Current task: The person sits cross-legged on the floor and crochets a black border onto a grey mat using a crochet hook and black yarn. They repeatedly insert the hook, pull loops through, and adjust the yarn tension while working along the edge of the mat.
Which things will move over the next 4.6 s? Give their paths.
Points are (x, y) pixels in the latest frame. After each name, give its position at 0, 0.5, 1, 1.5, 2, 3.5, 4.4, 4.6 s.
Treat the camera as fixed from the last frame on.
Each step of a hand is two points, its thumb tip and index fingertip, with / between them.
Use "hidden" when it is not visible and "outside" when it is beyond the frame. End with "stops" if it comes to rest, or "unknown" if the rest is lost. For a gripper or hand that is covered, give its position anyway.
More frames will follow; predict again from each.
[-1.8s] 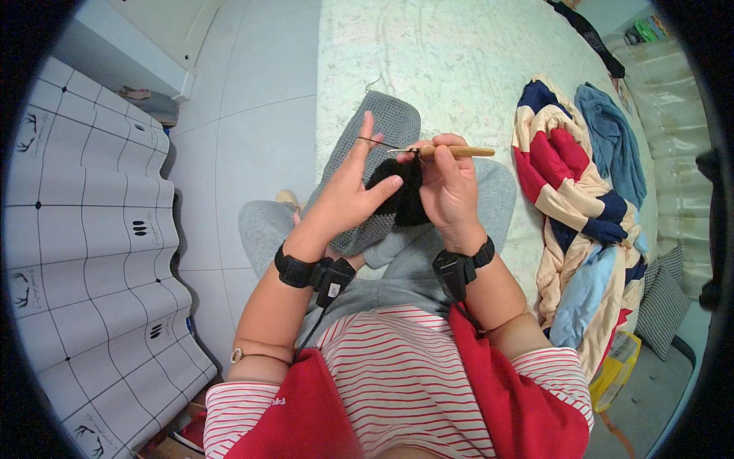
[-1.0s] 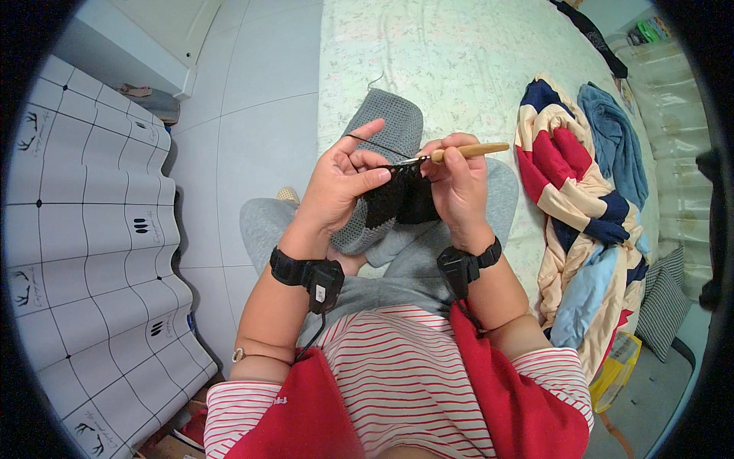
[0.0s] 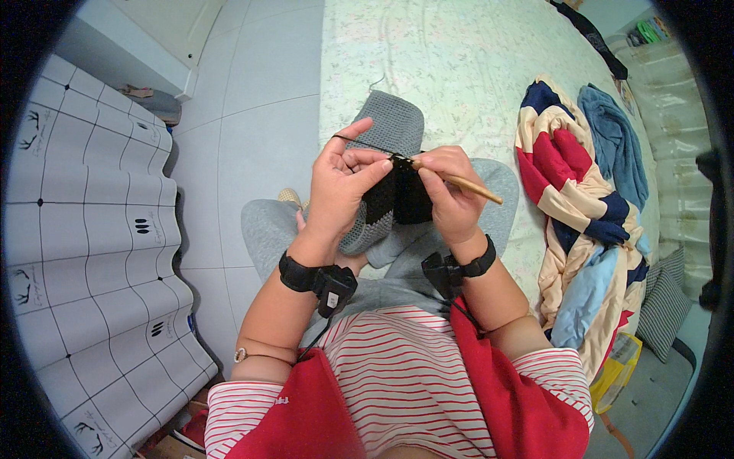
wooden-handled crochet hook: (454, 180) (450, 174) (441, 160) (435, 165) (437, 163) (425, 161) (441, 176) (439, 177)
left hand: (386, 162)/(368, 125) (383, 162)/(371, 127) (385, 163)/(368, 122) (383, 160)/(373, 124) (388, 162)/(381, 123) (387, 163)/(369, 119) (378, 169)/(384, 135) (379, 171)/(385, 135)
right hand: (423, 168)/(425, 162) (422, 172)/(422, 161) (428, 156)/(420, 146) (417, 167)/(414, 154) (425, 164)/(419, 151) (424, 159)/(419, 145) (427, 181)/(423, 172) (423, 184)/(421, 175)

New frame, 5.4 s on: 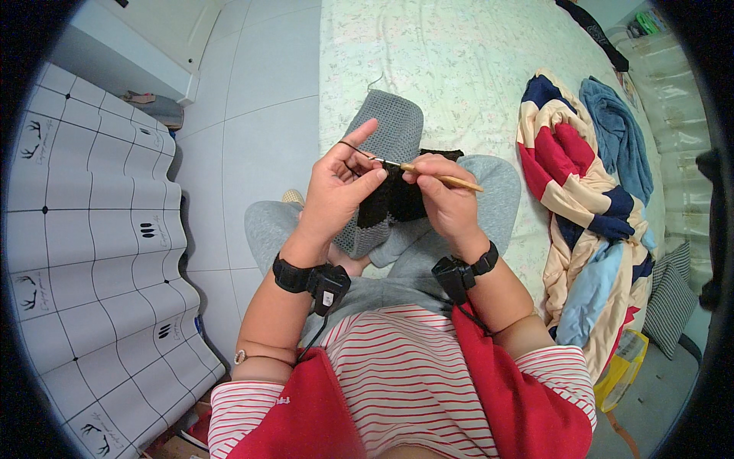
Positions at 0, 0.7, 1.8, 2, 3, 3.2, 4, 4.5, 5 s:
wooden-handled crochet hook: (431, 176) (435, 164) (412, 163) (404, 156) (410, 159) (415, 164) (449, 156) (446, 170) (438, 149)
black yarn strand: (356, 149) (363, 153) (352, 153) (343, 151) (350, 156) (355, 159) (375, 150) (376, 141) (371, 133)
left hand: (383, 172)/(372, 126) (383, 178)/(388, 146) (370, 162)/(383, 152) (361, 157)/(376, 150) (369, 160)/(380, 155) (375, 165)/(386, 157) (374, 192)/(385, 128) (394, 178)/(382, 133) (393, 175)/(377, 127)
right hand: (418, 181)/(415, 170) (432, 166)/(421, 153) (390, 170)/(385, 152) (386, 191)/(383, 173) (407, 175)/(399, 157) (407, 165)/(395, 153) (439, 155)/(432, 148) (421, 158)/(419, 142) (425, 145)/(423, 131)

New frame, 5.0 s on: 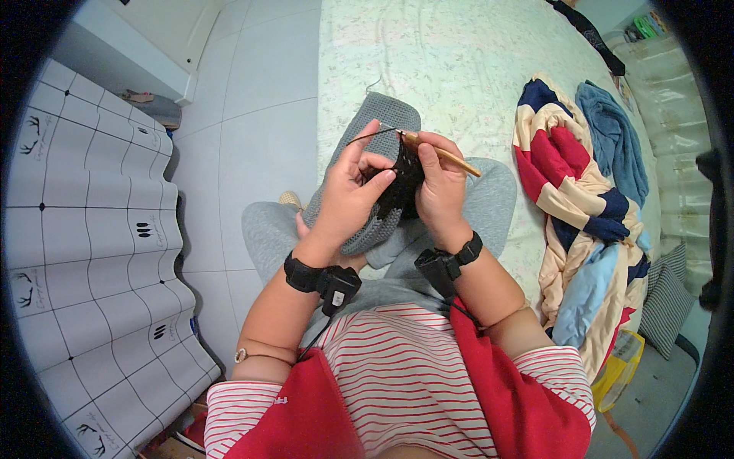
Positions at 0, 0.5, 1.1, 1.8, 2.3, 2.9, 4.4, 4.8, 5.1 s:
wooden-handled crochet hook: (436, 150) (445, 150) (455, 166) (446, 189) (434, 172) (429, 165) (440, 176) (437, 173) (428, 168)
black yarn strand: (370, 134) (367, 144) (367, 153) (359, 151) (359, 145) (354, 143) (358, 147) (362, 153) (355, 147)
left hand: (391, 176)/(375, 129) (379, 168)/(379, 133) (388, 173)/(380, 135) (383, 166)/(367, 128) (383, 163)/(375, 130) (383, 162)/(364, 117) (378, 170)/(375, 129) (382, 173)/(380, 131) (381, 167)/(368, 122)
right hand: (423, 147)/(422, 132) (443, 145)/(437, 135) (444, 165)/(442, 155) (414, 173)/(415, 164) (416, 172)/(413, 161) (424, 158)/(415, 148) (426, 183)/(424, 174) (429, 174)/(423, 164) (421, 165)/(414, 152)

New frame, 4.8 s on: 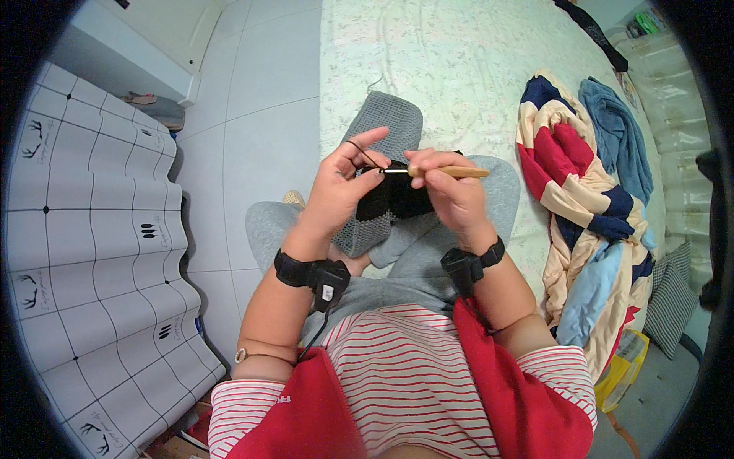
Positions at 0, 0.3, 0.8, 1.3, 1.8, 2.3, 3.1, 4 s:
wooden-handled crochet hook: (438, 172) (429, 167) (431, 174) (440, 182) (426, 163) (436, 181) (435, 186) (380, 173)
grey and black crocheted mat: (390, 187) (390, 186) (390, 187) (388, 186) (391, 188) (389, 186) (387, 184) (380, 163)
black yarn strand: (362, 153) (355, 147) (354, 149) (359, 152) (360, 143) (357, 152) (360, 156) (306, 162)
left hand: (383, 173)/(381, 130) (382, 166)/(368, 121) (385, 170)/(374, 132) (373, 176)/(385, 140) (389, 168)/(372, 123) (376, 172)/(380, 145) (369, 177)/(384, 150) (326, 170)/(336, 165)
right hand: (430, 173)/(424, 163) (422, 164)/(415, 151) (415, 180)/(412, 169) (427, 189)/(422, 181) (417, 162)/(412, 147) (420, 185)/(418, 178) (419, 192)/(417, 187) (453, 140)/(448, 126)

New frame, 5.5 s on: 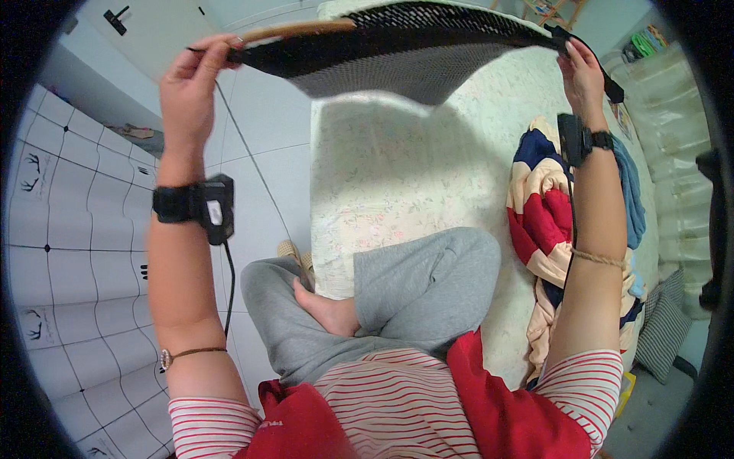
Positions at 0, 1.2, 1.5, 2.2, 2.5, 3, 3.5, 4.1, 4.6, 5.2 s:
wooden-handled crochet hook: (292, 30) (353, 233) (354, 231) (356, 231) (365, 213) (388, 202) (386, 199) (375, 208) (370, 206) (359, 226)
grey and black crocheted mat: (396, 55) (397, 152) (395, 152) (395, 151) (393, 149) (397, 144) (395, 143) (409, 145) (412, 143) (406, 156)
black yarn strand: (197, 49) (318, 228) (320, 225) (321, 225) (326, 218) (340, 209) (337, 201) (328, 207) (329, 213) (321, 228)
left hand: (224, 53)/(238, 46) (332, 234)/(333, 231) (333, 230)/(333, 225) (332, 226)/(333, 224) (333, 217)/(336, 214) (347, 208)/(353, 205) (340, 202)/(352, 198) (338, 216)/(336, 215) (339, 220)/(337, 217) (332, 236)/(330, 234)
right hand: (568, 47)/(567, 40) (373, 228)/(367, 217) (368, 226)/(357, 212) (369, 211)/(359, 205) (392, 199)/(384, 190) (366, 209)/(359, 199) (359, 203)/(352, 197) (346, 217)/(339, 205) (341, 220)/(335, 208) (501, 198)/(506, 190)

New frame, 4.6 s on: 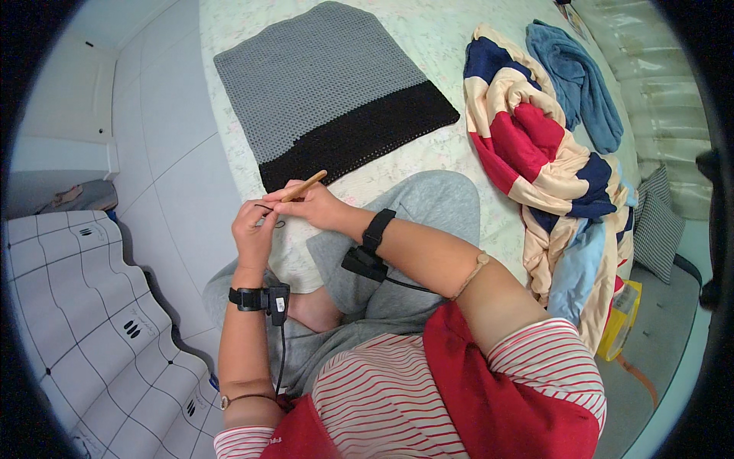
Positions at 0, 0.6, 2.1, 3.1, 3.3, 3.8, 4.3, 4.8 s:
wooden-handled crochet hook: (300, 188) (300, 209) (300, 216) stops
grey and black crocheted mat: (330, 92) (332, 105) (326, 105) (320, 108) (321, 108) (321, 108) (322, 106) (328, 100)
black yarn strand: (263, 207) (262, 224) (276, 226) (272, 213) (272, 213) (269, 213) (271, 211) (267, 218)
left hand: (276, 210)/(272, 208) (276, 227)/(274, 226) (287, 231)/(284, 231) (286, 222)/(278, 207) (286, 221)/(278, 206) (278, 214)/(278, 210) (284, 211)/(278, 214) (278, 214)/(275, 219)
right hand: (277, 212)/(265, 201) (459, 122)/(462, 112) (397, 111)/(390, 101) (277, 200)/(274, 195) (280, 195)/(274, 193) (282, 176)/(277, 174) (299, 201)/(294, 195) (287, 208)/(277, 195)

